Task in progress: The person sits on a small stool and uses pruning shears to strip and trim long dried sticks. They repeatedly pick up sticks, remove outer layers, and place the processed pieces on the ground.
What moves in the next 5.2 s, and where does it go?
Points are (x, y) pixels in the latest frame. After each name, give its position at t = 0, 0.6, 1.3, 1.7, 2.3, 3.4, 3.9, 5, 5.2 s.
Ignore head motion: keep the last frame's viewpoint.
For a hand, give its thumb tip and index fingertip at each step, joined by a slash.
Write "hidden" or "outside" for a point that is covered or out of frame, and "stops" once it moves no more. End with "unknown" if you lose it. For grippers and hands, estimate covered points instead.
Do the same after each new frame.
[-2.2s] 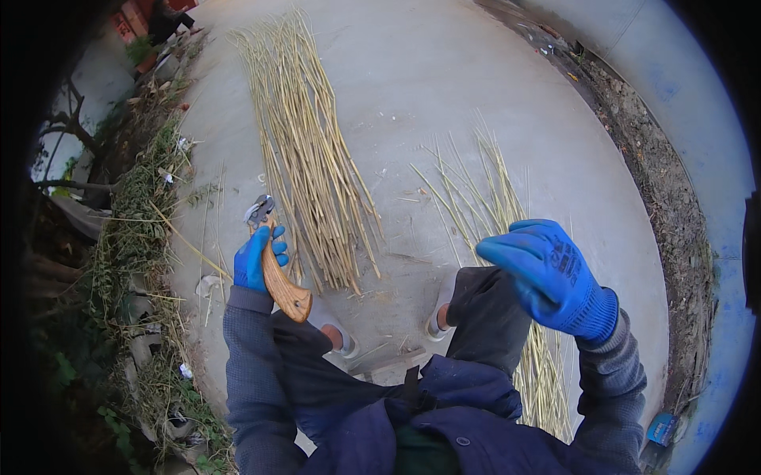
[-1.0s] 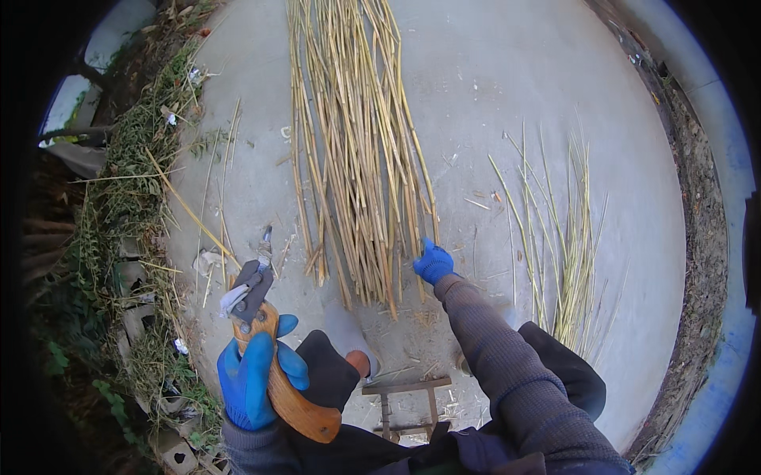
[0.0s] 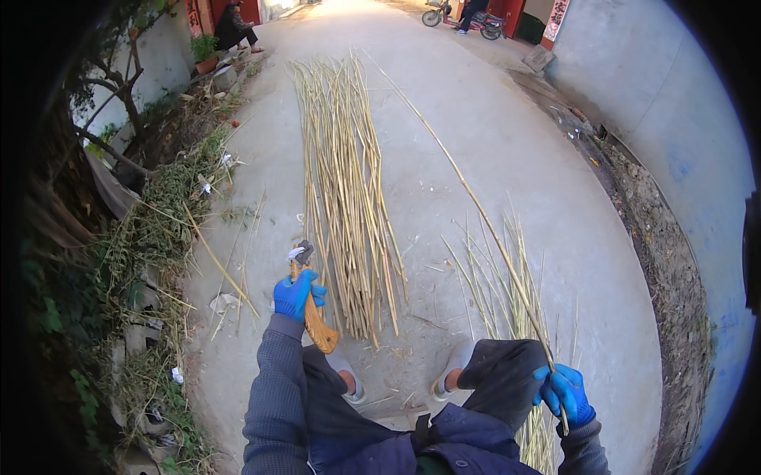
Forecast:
wooden-handled pruning shears: (309, 299) (384, 402) (400, 426) (398, 429) (408, 442) (427, 348) (436, 300) (435, 324) (409, 284)
long dried yellow stick: (482, 214) (488, 214) (488, 228) (484, 246) (530, 277) (497, 220) (409, 154) (456, 250) (451, 289)
left hand: (309, 270)/(313, 276) (399, 401)/(401, 399) (415, 434)/(413, 430) (411, 439)/(404, 431) (419, 455)/(411, 438) (442, 362)/(436, 348) (450, 277)/(448, 274) (449, 295)/(446, 295) (420, 252)/(421, 255)
right hand: (557, 371)/(539, 377) (488, 332)/(469, 330) (462, 340)/(449, 331) (450, 375)/(443, 369) (464, 401)/(456, 390) (543, 218)/(498, 222) (470, 308)/(472, 287) (504, 387)/(499, 379) (523, 453)/(525, 442)

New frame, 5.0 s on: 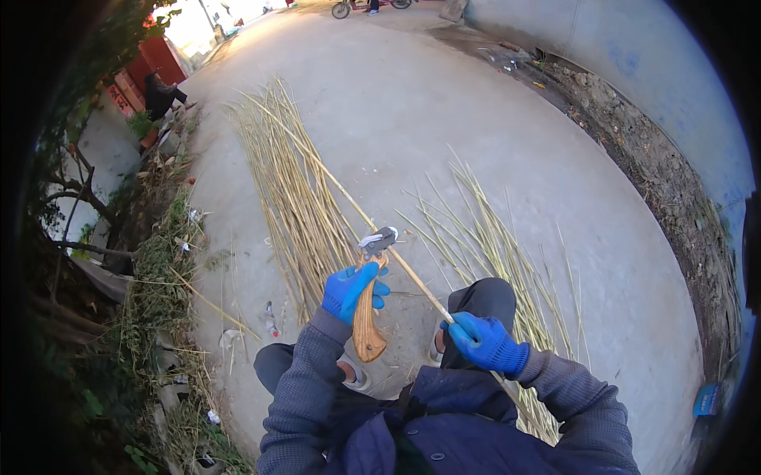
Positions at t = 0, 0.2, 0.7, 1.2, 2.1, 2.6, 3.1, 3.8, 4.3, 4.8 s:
wooden-handled pruning shears: (366, 292) (334, 265) (398, 323) (336, 278) (260, 251) (278, 279) (289, 286) (289, 294) stops
long dried yellow stick: (366, 220) (371, 256) (391, 243) (377, 273) (409, 308) hidden hidden hidden hidden hidden
long dried tan stick: hidden hidden hidden hidden hidden hidden hidden (311, 211) (320, 218) (282, 194)
left hand: (365, 262)/(372, 264) (330, 234)/(340, 236) (394, 290)/(399, 292) (335, 252)/(342, 252) (251, 229)/(255, 228) (275, 256)/(280, 255) (280, 264)/(289, 264) (287, 283)/(298, 287) (294, 292)/(302, 296) (293, 291)/(302, 293)
right hand: (450, 335)/(446, 328) (511, 400)/(508, 388) (448, 346)/(444, 338) (515, 405)/(508, 387) (578, 429)/(581, 428) (586, 411)/(589, 410) (582, 369)/(583, 367) (390, 297)/(397, 289) (371, 289)/(380, 289) (376, 285)/(374, 288)

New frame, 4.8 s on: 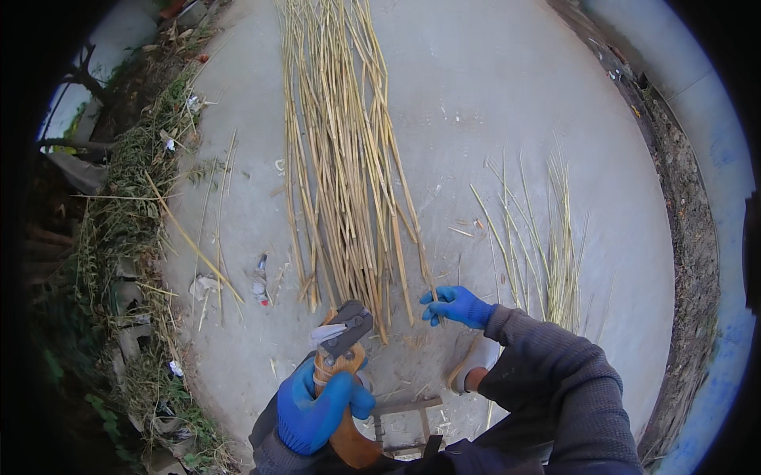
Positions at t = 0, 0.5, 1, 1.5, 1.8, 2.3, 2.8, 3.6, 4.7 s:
wooden-handled pruning shears: (335, 380) (332, 370) (320, 343) outside outside outside outside outside (438, 464)
long dried tan stick: (395, 199) (478, 250) hidden (637, 432) (598, 320) (557, 370) (565, 425) (538, 441) hidden
left hand: (342, 374)/(351, 364) (333, 343)/(341, 333) (317, 313)/(325, 305) outside outside outside outside outside (460, 453)/(459, 439)
right hand: (433, 308)/(425, 304) (494, 273)/(467, 277) (606, 464)/(583, 469) (583, 421)/(558, 409) (587, 405)/(554, 385) (521, 437)/(505, 414) (519, 437)/(503, 419) (488, 444)/(477, 428) outside

